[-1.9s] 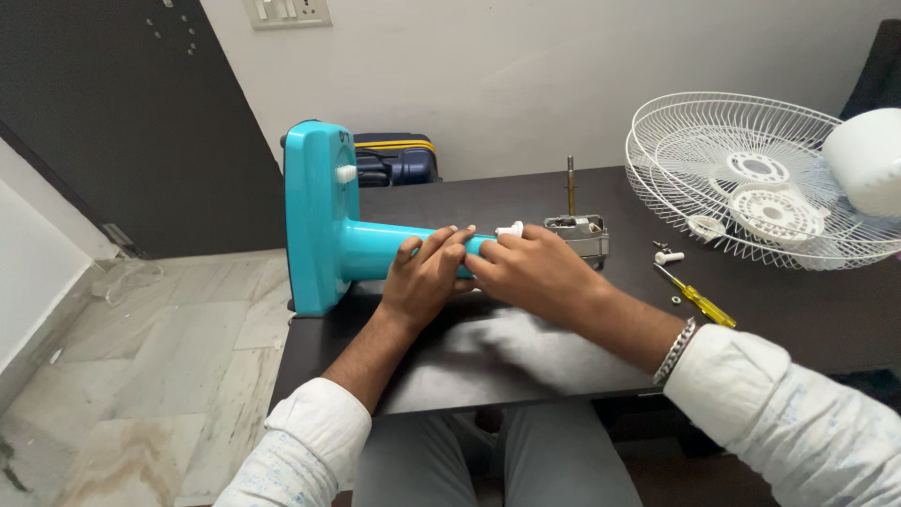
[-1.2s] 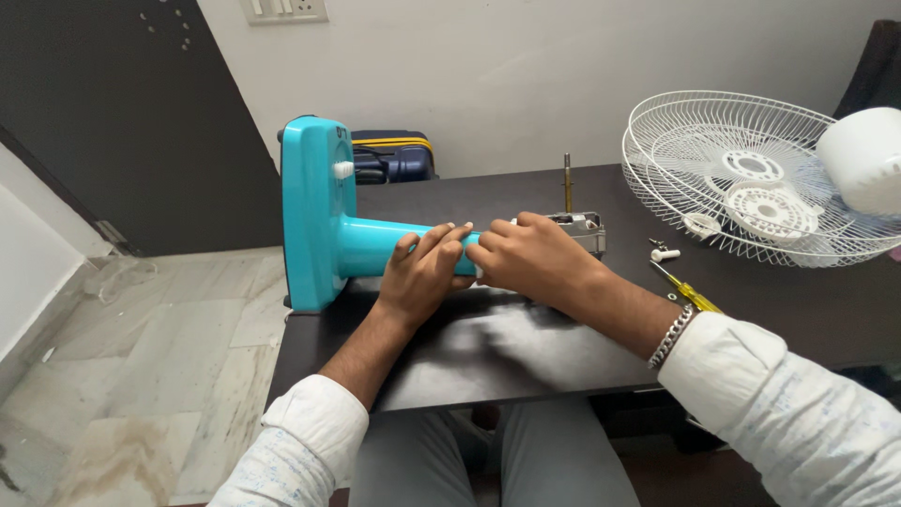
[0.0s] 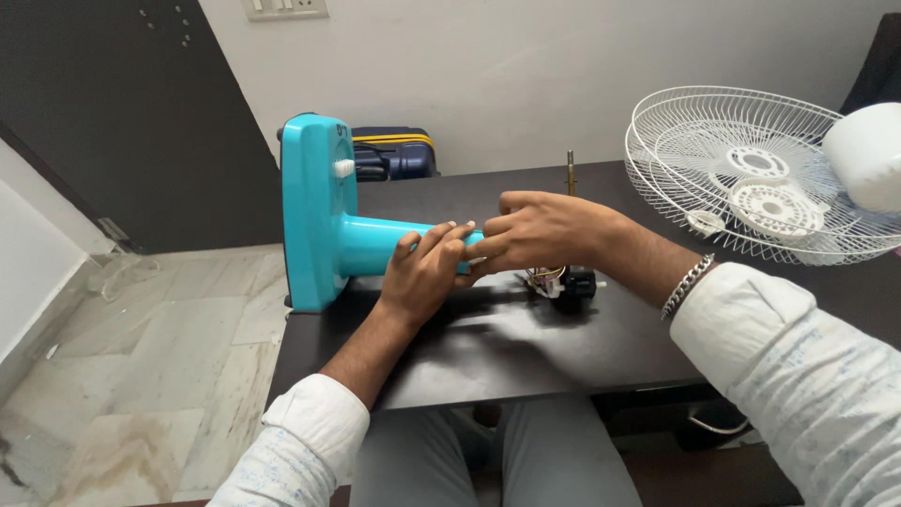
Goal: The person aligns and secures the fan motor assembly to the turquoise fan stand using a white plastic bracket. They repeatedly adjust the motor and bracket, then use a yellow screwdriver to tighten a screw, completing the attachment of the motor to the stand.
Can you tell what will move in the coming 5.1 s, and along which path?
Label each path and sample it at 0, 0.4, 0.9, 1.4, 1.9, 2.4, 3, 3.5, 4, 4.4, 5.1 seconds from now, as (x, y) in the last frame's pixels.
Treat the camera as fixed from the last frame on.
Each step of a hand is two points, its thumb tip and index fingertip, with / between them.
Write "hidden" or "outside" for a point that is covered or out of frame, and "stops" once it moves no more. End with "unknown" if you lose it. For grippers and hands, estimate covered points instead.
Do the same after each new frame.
left hand: (471, 256)/(459, 243) (476, 265)/(458, 248) (474, 266)/(460, 241) (479, 260)/(458, 240) (473, 263)/(456, 249) (475, 256)/(467, 228) (478, 272)/(467, 221) (477, 270)/(470, 223) (458, 273)/(475, 257) (459, 266)/(477, 260) (483, 289)/(453, 294)
right hand: (506, 261)/(460, 277) (506, 257)/(461, 275) (478, 256)/(492, 255) (466, 265)/(493, 268) (577, 260)/(621, 180) (551, 274)/(585, 205) (549, 278)/(587, 207) (546, 277)/(589, 209) (549, 272)/(589, 204) (547, 274)/(587, 195) (550, 268)/(584, 203)

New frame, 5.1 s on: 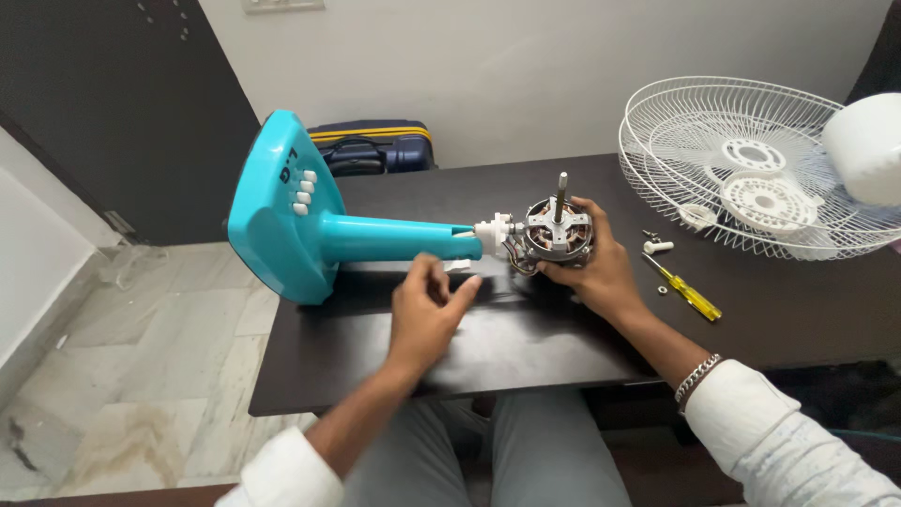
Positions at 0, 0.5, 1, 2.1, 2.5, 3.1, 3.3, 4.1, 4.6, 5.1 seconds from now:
turquoise fan stand with attached motor: (366, 238) (365, 240) (367, 231) (381, 220) (385, 210) (374, 235) (369, 236) (360, 245) (363, 244) (368, 243)
white plastic wing knob: (456, 266) (453, 268) (454, 262) (462, 245) (468, 230) (470, 255) stops
left hand: (471, 288)/(441, 294) (433, 267)/(473, 264) (435, 269)/(471, 256) (461, 272)/(470, 236) (463, 242)/(473, 225) (470, 266)/(481, 255) (462, 279)/(480, 232) (463, 273)/(454, 228) (476, 261)/(445, 255) (473, 249)/(442, 267)
right hand: (539, 267)/(573, 199) (536, 269)/(573, 202) (536, 268)/(574, 203) (561, 235)/(580, 193) (581, 217)/(585, 192) (587, 215)/(568, 204) (586, 218)/(570, 203) (592, 218)/(579, 197) (584, 220)/(575, 198) (582, 221)/(574, 198)

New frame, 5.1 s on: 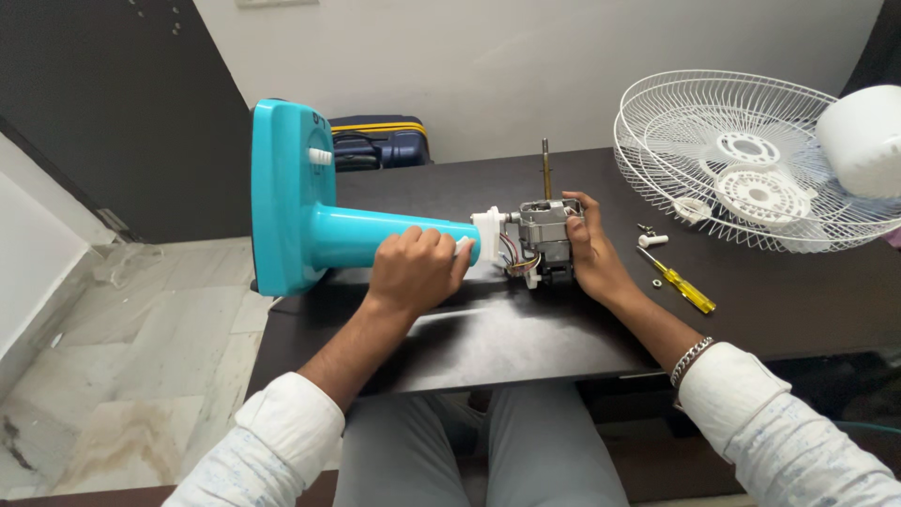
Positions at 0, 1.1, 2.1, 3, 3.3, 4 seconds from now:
turquoise fan stand with attached motor: (363, 238) (371, 242) (358, 228) (362, 220) (358, 213) (357, 207)
white plastic wing knob: (462, 248) (453, 255) (444, 259) hidden hidden hidden
left hand: (469, 245)/(437, 262) (417, 229)/(405, 223) (420, 223)/(450, 241) (441, 205)/(442, 211) (446, 209)/(442, 207) (450, 214)/(440, 187)
right hand: (577, 217)/(570, 195) (574, 224)/(573, 193) (547, 264)/(582, 204) (547, 276)/(543, 228) (564, 291)/(549, 239) (663, 292)/(648, 284)

